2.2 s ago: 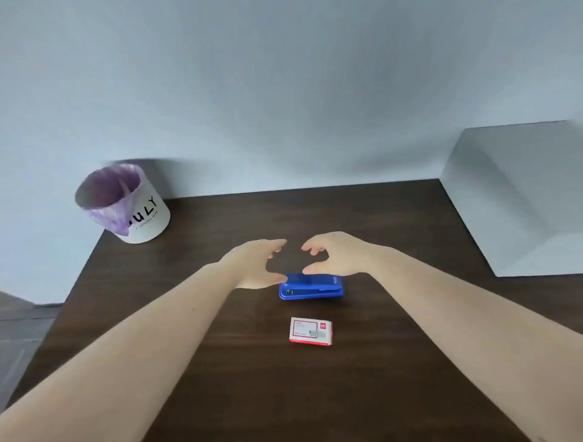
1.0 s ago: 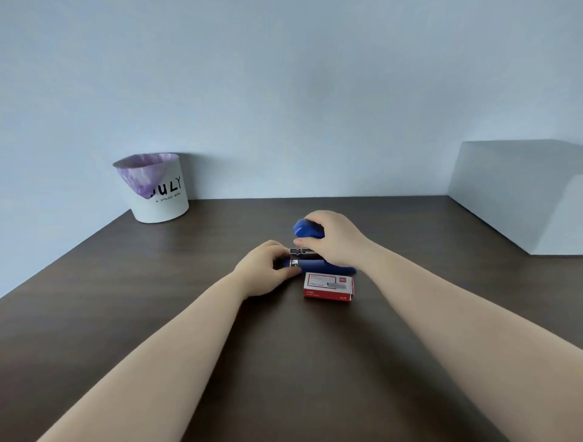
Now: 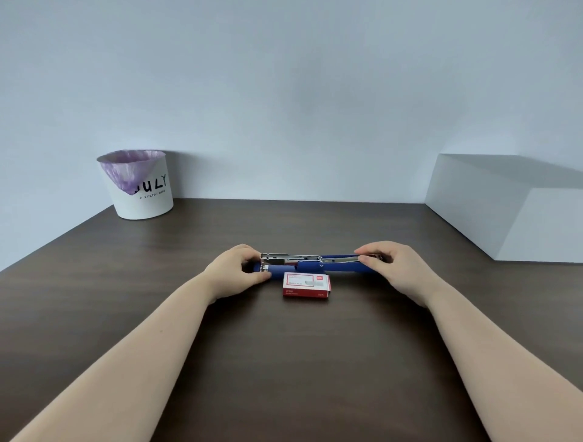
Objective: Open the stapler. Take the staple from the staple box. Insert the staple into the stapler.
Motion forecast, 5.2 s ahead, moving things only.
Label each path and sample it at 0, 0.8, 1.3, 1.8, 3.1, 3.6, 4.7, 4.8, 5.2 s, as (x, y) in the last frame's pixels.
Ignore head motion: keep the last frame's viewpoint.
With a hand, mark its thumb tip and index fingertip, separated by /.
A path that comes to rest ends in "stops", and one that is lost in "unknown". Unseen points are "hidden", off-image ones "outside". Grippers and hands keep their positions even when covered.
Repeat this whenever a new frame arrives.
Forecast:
blue stapler: (314, 264) (308, 265) (308, 265) (308, 265) (308, 265) (308, 265) (308, 265) (308, 265) (289, 267)
red and white staple box: (306, 284) (306, 284) (305, 288) (301, 278) (295, 282) (296, 286) (296, 293) stops
silver strip of staples: hidden hidden hidden hidden (321, 292) (328, 269) (328, 254) (325, 244) (293, 256)
left hand: (270, 273)/(267, 266) (298, 298)/(294, 269) (293, 300)/(293, 276) (285, 290)/(289, 266) (279, 293)/(286, 269) (278, 298)/(284, 273) (276, 265)/(278, 258) (257, 246)/(263, 245) (253, 264)/(263, 254)
right hand: (361, 256)/(354, 252) (325, 297)/(324, 274) (319, 301)/(318, 279) (328, 296)/(330, 273) (328, 290)/(323, 293) (329, 278)/(329, 271) (331, 259)/(322, 250) (329, 247)/(321, 243) (295, 252)/(292, 254)

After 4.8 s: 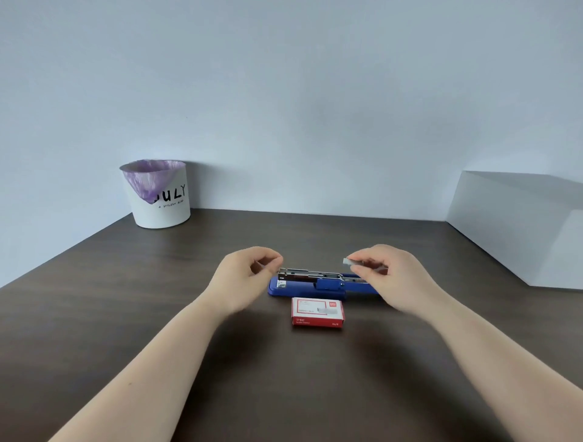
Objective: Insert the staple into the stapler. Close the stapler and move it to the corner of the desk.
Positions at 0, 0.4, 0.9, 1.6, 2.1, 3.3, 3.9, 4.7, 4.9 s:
blue stapler: (324, 284) (308, 284) (308, 284) (309, 285) (300, 284) (319, 280) (307, 279) (405, 251) (435, 243)
silver strip of staples: (349, 262) (313, 273) (308, 271) hidden hidden hidden hidden hidden hidden
left hand: (278, 261)/(283, 260) (271, 279)/(281, 269) (272, 280)/(282, 273) (272, 280)/(283, 273) (272, 279)/(283, 273) (274, 282)/(282, 275) (273, 281)/(280, 276) (341, 238)/(338, 242) (382, 236)/(377, 242)
right hand: (353, 265)/(344, 260) (317, 269)/(312, 271) (313, 268)/(307, 269) (317, 261)/(311, 259) (309, 268)/(302, 281) (341, 254)/(334, 217) (313, 267)/(312, 245) (424, 255)/(428, 253) (451, 247)/(457, 252)

